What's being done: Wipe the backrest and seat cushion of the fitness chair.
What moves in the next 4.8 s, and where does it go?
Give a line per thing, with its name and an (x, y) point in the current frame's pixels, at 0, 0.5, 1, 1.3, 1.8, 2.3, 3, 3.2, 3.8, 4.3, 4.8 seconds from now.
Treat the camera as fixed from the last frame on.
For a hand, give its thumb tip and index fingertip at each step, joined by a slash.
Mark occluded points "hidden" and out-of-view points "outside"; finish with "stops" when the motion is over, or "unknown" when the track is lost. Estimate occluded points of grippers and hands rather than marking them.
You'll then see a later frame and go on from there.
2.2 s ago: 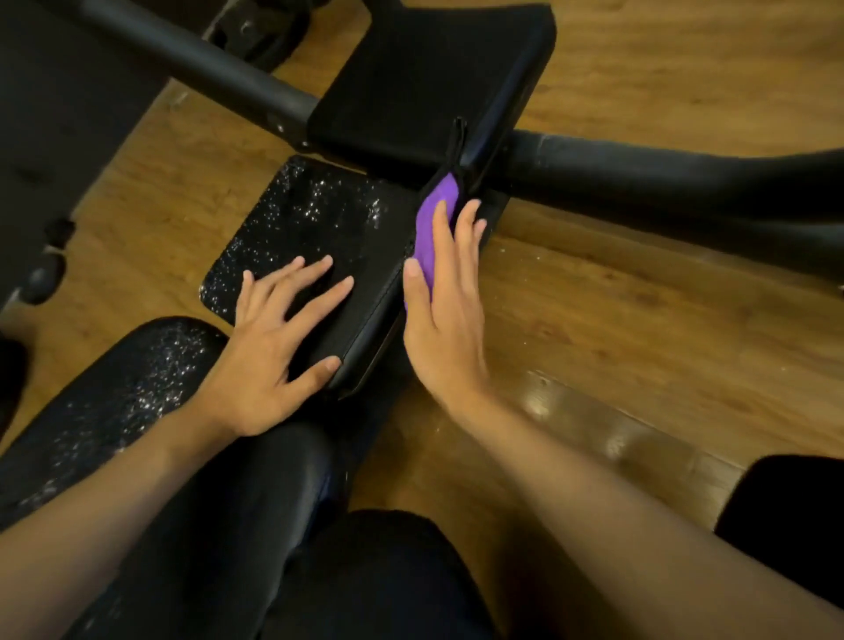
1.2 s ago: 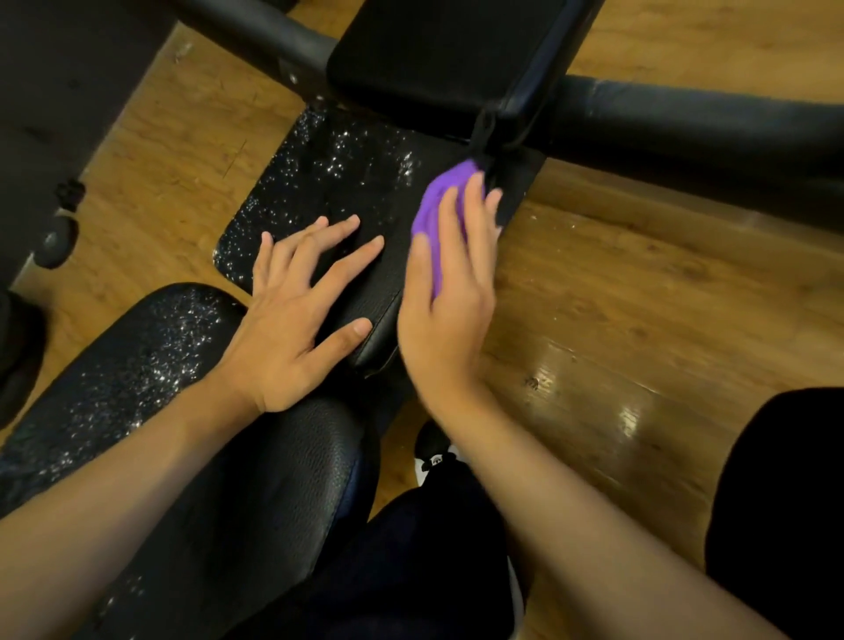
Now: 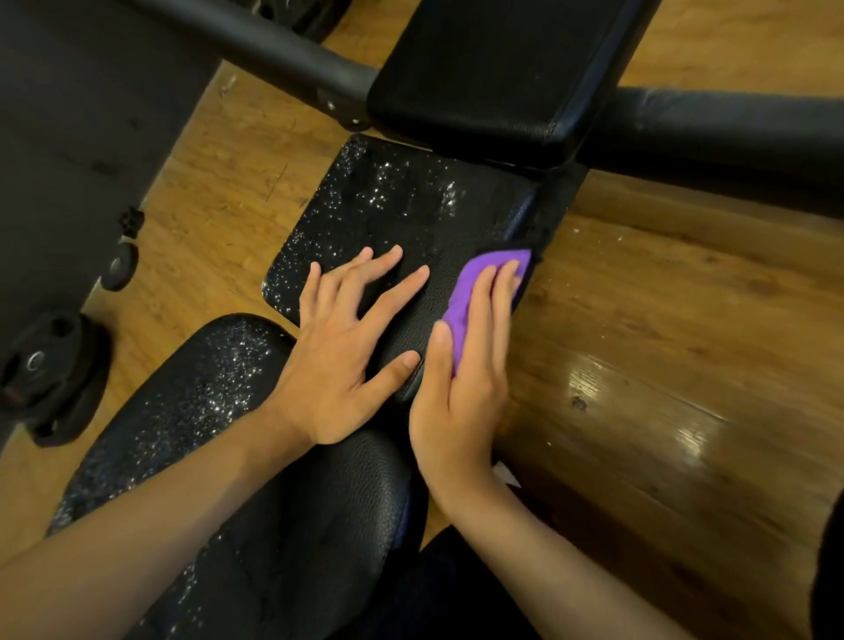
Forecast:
purple cleaning cloth: (475, 293) (487, 279) (507, 239) (442, 356) (460, 321) (511, 198) (447, 328) (518, 207) (465, 304) (450, 335) (463, 314)
left hand: (421, 339)/(419, 267) (407, 329)/(416, 264) (402, 324)/(416, 264) (394, 315)/(415, 262) stops
right hand: (443, 316)/(490, 268) (458, 290)/(514, 243) (502, 216)/(564, 193) (426, 337)/(505, 298) (468, 282)/(525, 263) (511, 194)/(562, 160) (420, 326)/(508, 280) (503, 197)/(560, 162) (443, 314)/(507, 266) (423, 343)/(489, 292) (436, 312)/(509, 261)

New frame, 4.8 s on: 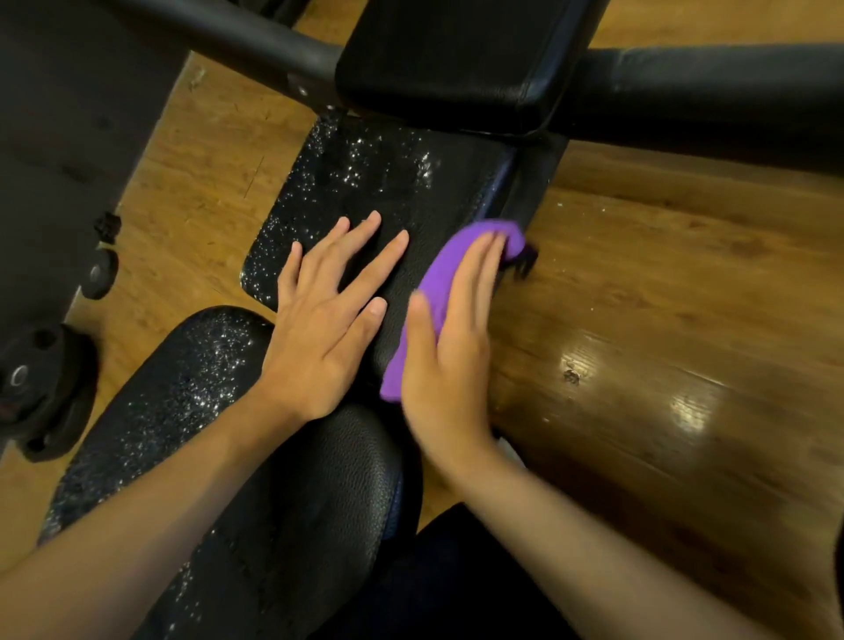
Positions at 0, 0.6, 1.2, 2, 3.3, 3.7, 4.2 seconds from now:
purple cleaning cloth: (446, 288) (503, 162) (482, 224) (470, 238) (444, 291) (475, 163) (449, 168)
right hand: (418, 287)/(489, 229) (495, 154)/(555, 120) (467, 209)/(527, 183) (462, 211)/(530, 180) (409, 292)/(484, 236) (472, 184)/(481, 146) (434, 169)/(421, 152)

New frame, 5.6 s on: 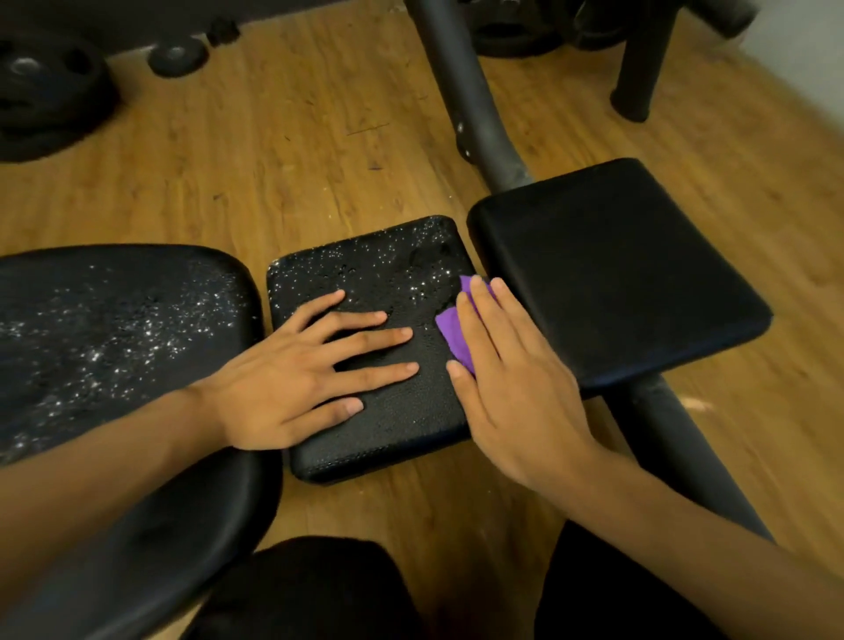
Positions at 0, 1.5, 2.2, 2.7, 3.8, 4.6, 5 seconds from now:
purple cleaning cloth: (463, 330) (451, 298) (442, 289) (440, 282) (439, 277) (479, 361) (459, 324)
left hand: (362, 392)/(411, 356) (360, 401)/(380, 323) (364, 397)/(384, 318) stops
right hand: (452, 356)/(467, 296) (393, 339)/(458, 252) (403, 309)/(451, 241) (391, 299)/(450, 230) (394, 291)/(451, 228) (470, 373)/(475, 315) (454, 336)/(465, 285)

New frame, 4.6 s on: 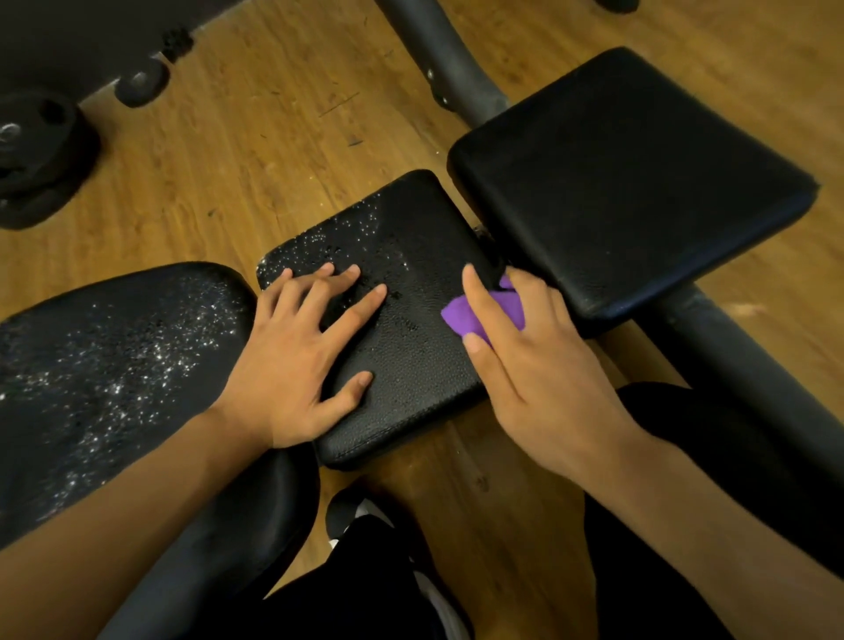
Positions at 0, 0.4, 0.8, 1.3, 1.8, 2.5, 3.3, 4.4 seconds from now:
purple cleaning cloth: (483, 313) (455, 279) (410, 208) (400, 193) (403, 219) (397, 195) (447, 280) (450, 289)
right hand: (473, 327)/(470, 266) (450, 293)/(454, 237) (394, 214)/(403, 172) (385, 204)/(401, 158) (367, 231)/(400, 173) (352, 212)/(395, 147) (460, 301)/(441, 229) (455, 315)/(438, 241)

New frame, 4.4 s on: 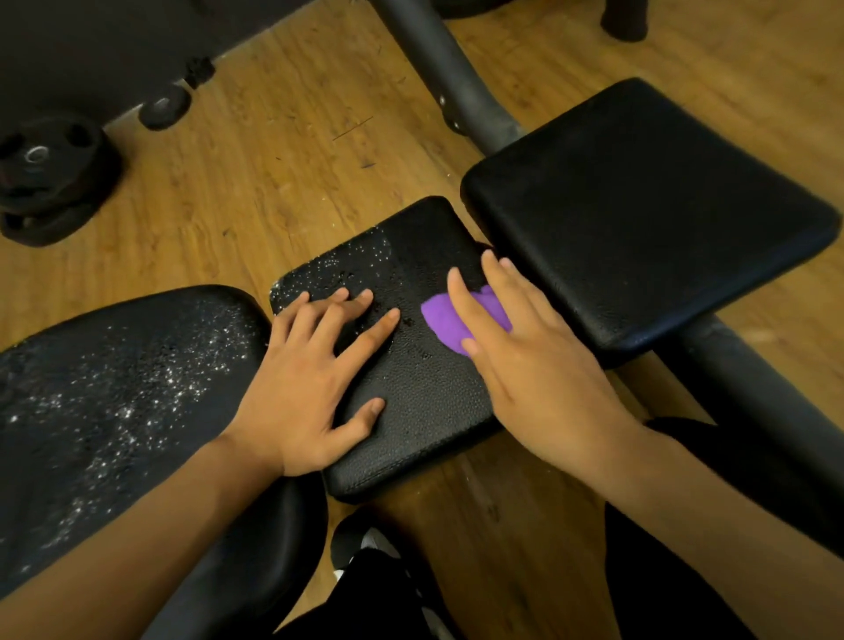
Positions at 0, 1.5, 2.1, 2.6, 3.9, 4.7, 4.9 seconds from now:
purple cleaning cloth: (464, 317) (399, 206) (406, 252) (406, 251) (453, 260) (419, 284) (407, 217)
left hand: (385, 394)/(393, 309) (383, 393)/(393, 310) (380, 388)/(389, 309) (359, 388)/(349, 313) (284, 464)/(287, 390) (285, 468)/(286, 396) (289, 462)/(289, 394)
right hand: (469, 343)/(452, 268) (409, 216)/(380, 174) (406, 263)/(382, 219) (402, 266)/(391, 232) (433, 230)/(427, 214) (409, 309)/(407, 248) (405, 227)/(398, 183)

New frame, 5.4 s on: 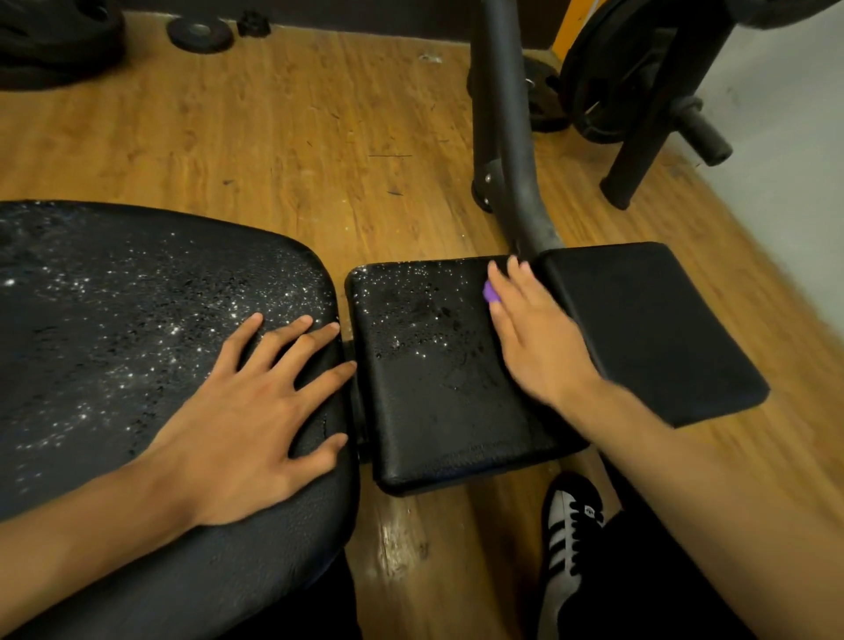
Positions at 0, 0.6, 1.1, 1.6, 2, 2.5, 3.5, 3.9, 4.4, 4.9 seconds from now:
purple cleaning cloth: (494, 292) (483, 266) (503, 292) (512, 312) (519, 338) (487, 280) (476, 271) (517, 386) (513, 401) (531, 390)
left hand: (341, 436)/(340, 371) (342, 437)/(341, 371) (343, 436)/(339, 370) (344, 435)/(340, 371) (346, 436)/(340, 372) (344, 435)/(340, 371) (345, 434)/(341, 370) (346, 431)/(351, 352) stops
right hand: (497, 302)/(496, 269) (474, 268)/(478, 238) (494, 296)/(497, 261) (497, 317)/(502, 279) (508, 353)/(509, 304) (461, 286)/(465, 260) (444, 264)/(442, 231) (467, 399)/(479, 347) (464, 422)/(473, 362) (485, 401)/(496, 348)

